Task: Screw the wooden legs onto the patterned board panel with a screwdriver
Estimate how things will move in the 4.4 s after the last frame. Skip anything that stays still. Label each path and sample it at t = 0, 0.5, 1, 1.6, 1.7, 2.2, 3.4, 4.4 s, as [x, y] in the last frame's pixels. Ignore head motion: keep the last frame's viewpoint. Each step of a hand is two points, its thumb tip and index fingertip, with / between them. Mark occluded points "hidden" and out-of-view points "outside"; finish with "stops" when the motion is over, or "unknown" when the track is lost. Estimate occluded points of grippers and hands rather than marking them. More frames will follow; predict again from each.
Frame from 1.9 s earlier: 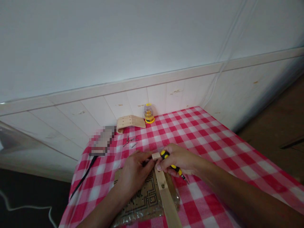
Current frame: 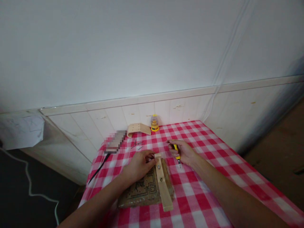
yellow and black screwdriver: [177, 153] [175, 152] [174, 151] [171, 139] [172, 137] [163, 137] [163, 143] [161, 145]
right hand: [170, 142]/[169, 143] [168, 141]/[168, 141] [171, 141]/[167, 140] [171, 132]/[170, 128] [171, 131]/[170, 126] [160, 136]/[164, 125] [162, 144]/[165, 133] [161, 146]/[160, 135]

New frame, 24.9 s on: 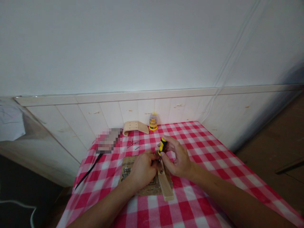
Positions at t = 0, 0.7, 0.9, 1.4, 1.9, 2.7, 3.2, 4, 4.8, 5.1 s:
yellow and black screwdriver: [162, 146] [162, 146] [163, 146] [161, 147] [162, 147] [165, 139] [171, 148] [172, 151] [167, 155] [167, 156]
left hand: [154, 162]/[161, 165] [154, 162]/[161, 166] [154, 162]/[161, 165] [155, 162]/[162, 166] [155, 162]/[161, 165] [154, 159]/[157, 157] [155, 162]/[159, 163] [155, 170]/[160, 168] [159, 171]/[165, 175] [159, 172]/[163, 176]
right hand: [163, 152]/[163, 137] [161, 151]/[162, 137] [161, 151]/[162, 138] [162, 153]/[161, 139] [161, 151]/[161, 138] [163, 146]/[163, 126] [168, 152]/[174, 136] [170, 156]/[175, 139] [168, 162]/[170, 144] [169, 164]/[170, 145]

